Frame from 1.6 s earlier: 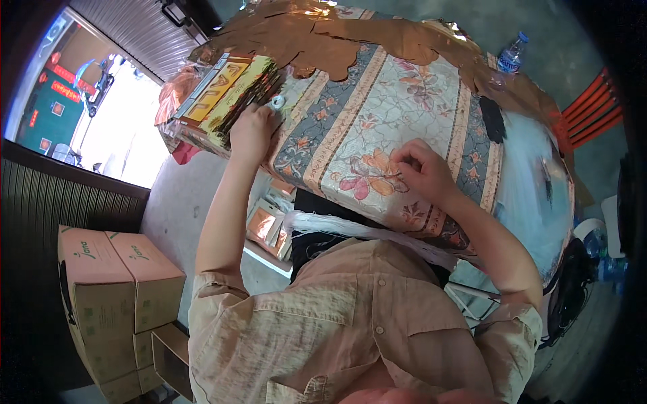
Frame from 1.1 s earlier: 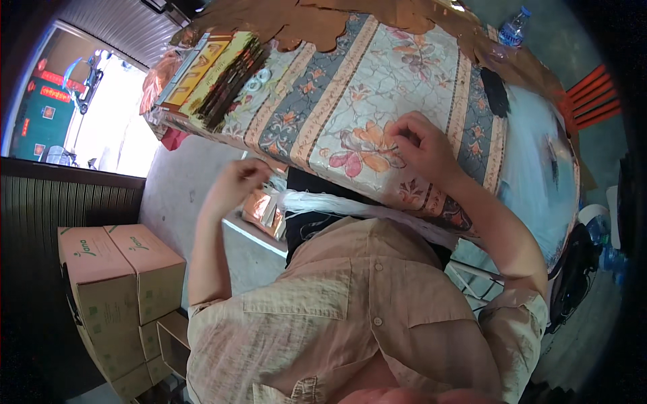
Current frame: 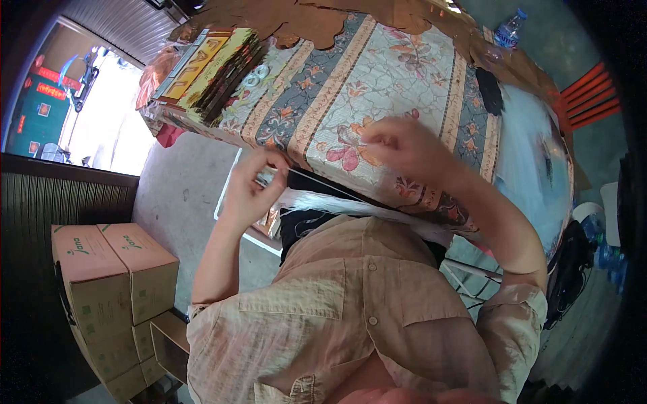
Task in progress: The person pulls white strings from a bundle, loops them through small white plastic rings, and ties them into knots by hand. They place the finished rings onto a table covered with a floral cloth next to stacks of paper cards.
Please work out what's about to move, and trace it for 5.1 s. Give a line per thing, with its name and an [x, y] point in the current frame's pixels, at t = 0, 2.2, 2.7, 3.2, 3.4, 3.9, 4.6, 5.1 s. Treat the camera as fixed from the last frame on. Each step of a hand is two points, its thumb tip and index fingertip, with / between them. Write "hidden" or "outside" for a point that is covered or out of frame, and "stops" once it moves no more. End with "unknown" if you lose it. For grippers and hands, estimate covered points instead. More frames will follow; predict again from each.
white string: [313, 181] hidden outside [387, 59] [376, 79] [288, 198] [384, 196] [429, 196]

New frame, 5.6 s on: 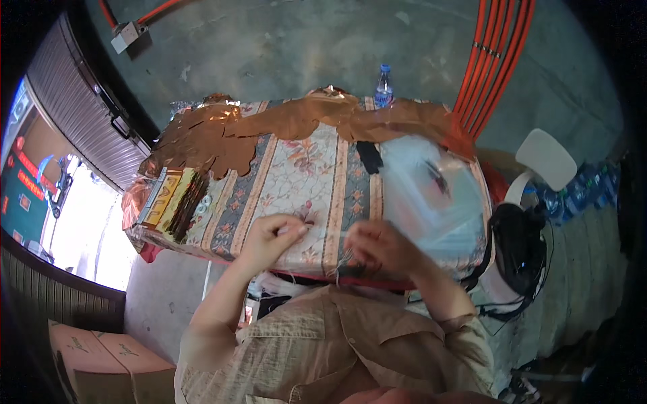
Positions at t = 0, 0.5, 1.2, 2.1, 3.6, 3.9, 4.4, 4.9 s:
white string: [339, 265] [321, 229] [328, 167] [324, 180] [320, 203] [326, 207] [302, 210] [206, 215]
left hand: [304, 228]/[303, 230] [298, 186]/[306, 167] [316, 182]/[321, 193] [309, 188]/[317, 194] [305, 197]/[313, 186] [316, 213]/[320, 201] [293, 210]/[291, 209] [201, 217]/[199, 214]
right hand: [352, 237]/[349, 248] [324, 168]/[317, 180] [334, 174]/[324, 174] [336, 187]/[324, 183] [325, 202]/[321, 210] [330, 200]/[322, 209] [340, 185]/[326, 187] [334, 228]/[329, 229]

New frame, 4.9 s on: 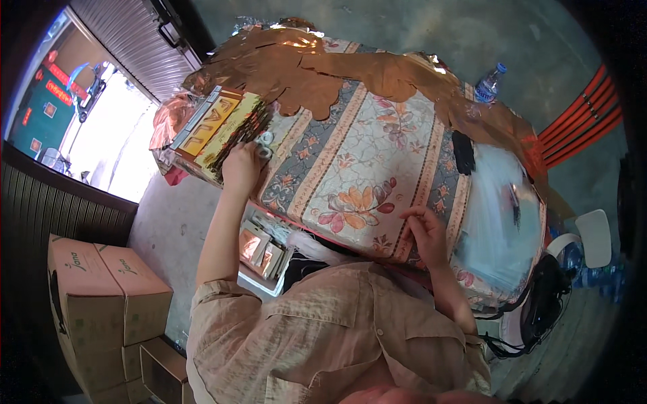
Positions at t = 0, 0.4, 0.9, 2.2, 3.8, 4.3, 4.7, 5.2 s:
white string: hidden hidden hidden hidden [509, 101] [326, 90] [292, 92] [465, 85]
left hand: [258, 152]/[256, 147] [279, 216]/[278, 214] [310, 237]/[311, 234] [334, 242]/[335, 237] [426, 135]/[418, 156] outside outside/[222, 1] [221, 25]/[228, 45]
right hand: [412, 218]/[406, 215] [408, 223]/[402, 219] [407, 224]/[402, 221] [405, 224]/[401, 221] [589, 72]/[577, 58] unknown

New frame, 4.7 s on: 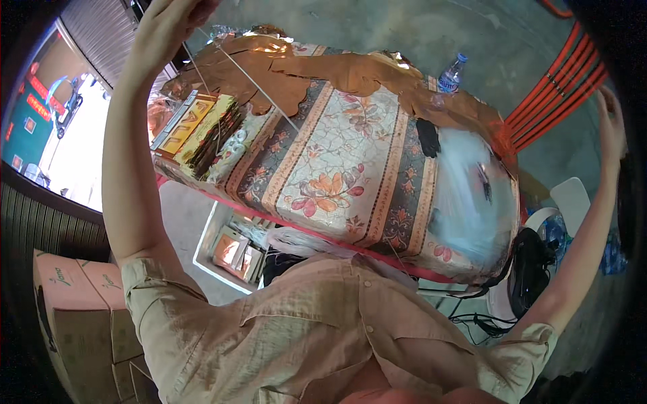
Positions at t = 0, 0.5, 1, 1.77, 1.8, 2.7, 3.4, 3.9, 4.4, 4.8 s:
white string: [253, 83] [404, 58] [415, 36] [373, 101] [375, 100] [357, 104] [385, 142] [399, 126] [391, 164] [396, 152]
left hand: outside/[195, 8] [193, 30]/[198, 48] [184, 25]/[185, 45] [182, 74]/[179, 96] [177, 72]/[176, 92] [343, 82]/[341, 91] [368, 140]/[368, 143] [389, 151]/[387, 160] [386, 144]/[385, 156] [384, 162]/[386, 167]

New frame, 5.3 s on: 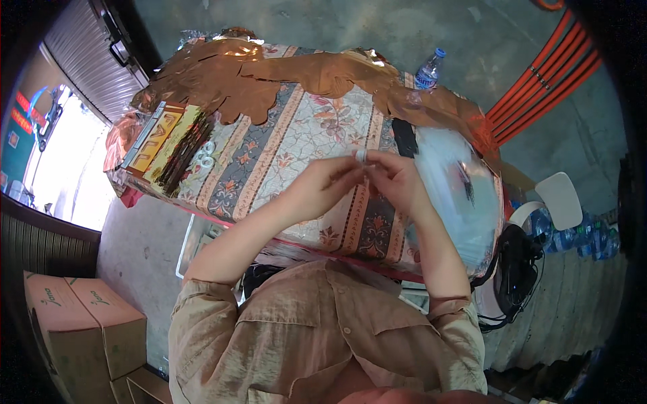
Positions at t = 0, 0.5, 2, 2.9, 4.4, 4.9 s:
white string: [361, 157] [365, 156] [228, 163] [195, 163] stops
white string: hidden hidden hidden hidden [366, 51] [416, 21]
left hand: [354, 173]/[356, 179] [349, 170]/[355, 178] [228, 174]/[225, 170] [273, 241]/[275, 236] [389, 101]/[403, 115] [192, 37]/[188, 65]
right hand: [364, 169]/[356, 162] [366, 164]/[355, 162] [353, 183]/[344, 184] [348, 189]/[341, 190] outside unknown

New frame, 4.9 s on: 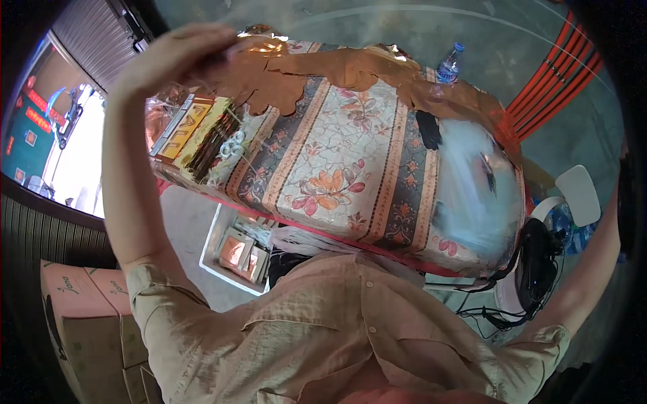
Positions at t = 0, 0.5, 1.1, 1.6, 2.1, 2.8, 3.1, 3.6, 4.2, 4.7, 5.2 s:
white string: [435, 12] [496, 37] [288, 175] [363, 166] [396, 164] [416, 187] [411, 193] [429, 170] [418, 162] [400, 161] [392, 165]
left hand: [225, 25]/[220, 52] [81, 49]/[94, 72] [92, 93]/[106, 78] [359, 171]/[363, 157] [383, 185]/[383, 184] [399, 219]/[397, 221] [399, 224]/[395, 227] [354, 182]/[353, 196] [404, 180]/[408, 172] [388, 187]/[391, 188] [381, 179]/[384, 183]

